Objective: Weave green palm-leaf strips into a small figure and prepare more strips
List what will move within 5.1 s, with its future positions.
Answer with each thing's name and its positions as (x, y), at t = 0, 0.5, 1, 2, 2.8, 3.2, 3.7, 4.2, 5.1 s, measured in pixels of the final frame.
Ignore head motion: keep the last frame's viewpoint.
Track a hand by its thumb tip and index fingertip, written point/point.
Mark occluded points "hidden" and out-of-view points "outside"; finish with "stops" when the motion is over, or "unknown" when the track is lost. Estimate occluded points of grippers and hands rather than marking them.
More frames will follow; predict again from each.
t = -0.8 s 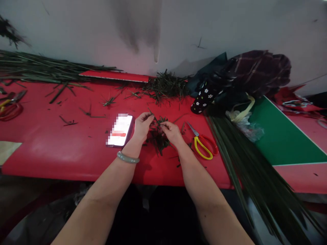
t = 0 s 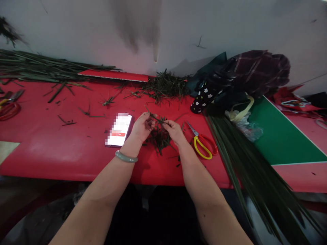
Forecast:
left hand: (150, 114)/(150, 116) (161, 121)/(159, 122) (163, 123)/(163, 120) (161, 124)/(160, 121) (162, 121)/(162, 119) (158, 118)/(160, 119) (163, 123)/(164, 122) (157, 119)/(158, 120) (161, 121)/(162, 120)
right hand: (163, 124)/(162, 125) (171, 120)/(171, 123) (165, 122)/(165, 122) (163, 127)/(164, 125) (168, 121)/(166, 120) (164, 123)/(162, 123) (165, 123)/(164, 121) (166, 122)/(164, 122) (163, 124)/(161, 125)

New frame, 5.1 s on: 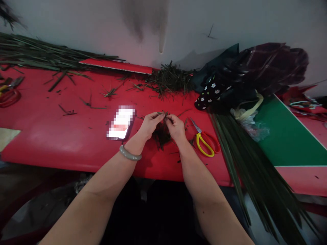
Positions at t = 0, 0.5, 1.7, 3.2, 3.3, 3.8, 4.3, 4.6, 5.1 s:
left hand: (164, 115)/(165, 114) (168, 121)/(169, 121) (168, 120)/(170, 124) (163, 114)/(162, 116) (163, 115)/(163, 115) (163, 115)/(165, 111) (164, 116)/(164, 118) (165, 117)/(166, 115) (164, 120)/(165, 120)
right hand: (166, 119)/(163, 119) (169, 117)/(167, 115) (172, 114)/(171, 117) (176, 114)/(171, 119) (171, 115)/(169, 117) (168, 119)/(167, 118) (164, 121)/(165, 121) (169, 117)/(169, 117) (168, 123)/(169, 120)

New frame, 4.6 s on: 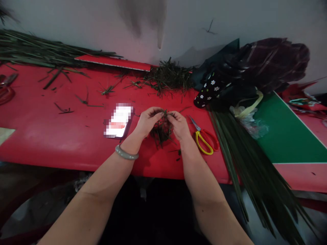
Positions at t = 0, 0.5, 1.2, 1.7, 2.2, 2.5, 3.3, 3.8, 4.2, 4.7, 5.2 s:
left hand: (164, 115)/(164, 113) (163, 118)/(164, 118) (165, 119)/(165, 120) (165, 118)/(165, 117) (163, 120)/(165, 119) (158, 119)/(162, 116) (157, 111)/(158, 111) (163, 117)/(164, 114) (163, 118)/(163, 116) stops

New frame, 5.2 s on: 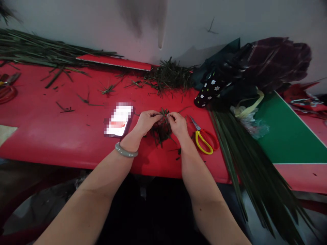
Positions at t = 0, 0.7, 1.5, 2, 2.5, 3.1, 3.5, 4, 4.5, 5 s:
left hand: (162, 116)/(163, 117) (160, 116)/(161, 117) (160, 116)/(161, 117) (161, 114)/(163, 114) (157, 110)/(156, 115) (161, 118)/(163, 116) (160, 118)/(163, 115) (159, 119)/(162, 118) (162, 117)/(164, 115) (162, 120)/(163, 124)
right hand: (168, 116)/(165, 116) (167, 117)/(164, 113) (166, 118)/(163, 115) (163, 118)/(160, 117) (162, 119)/(161, 121) (164, 120)/(161, 119) (165, 119)/(161, 118) (165, 120)/(161, 119) (166, 117)/(163, 117) (165, 117)/(163, 116)

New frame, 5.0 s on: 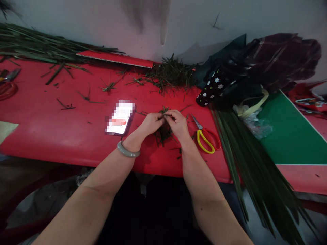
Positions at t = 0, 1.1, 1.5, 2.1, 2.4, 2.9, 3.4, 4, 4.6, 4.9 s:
left hand: (164, 119)/(165, 122) (162, 111)/(161, 110) (165, 115)/(164, 116) (166, 117)/(165, 115) (167, 117)/(167, 117) (169, 116)/(165, 121) (166, 113)/(166, 117) stops
right hand: (167, 115)/(164, 114) (165, 116)/(164, 117) (168, 115)/(166, 116) (169, 114)/(169, 113) (169, 114)/(168, 112) (170, 113)/(169, 113) (171, 110)/(172, 111) (169, 112)/(171, 111) (166, 113)/(167, 115) (167, 114)/(168, 113)

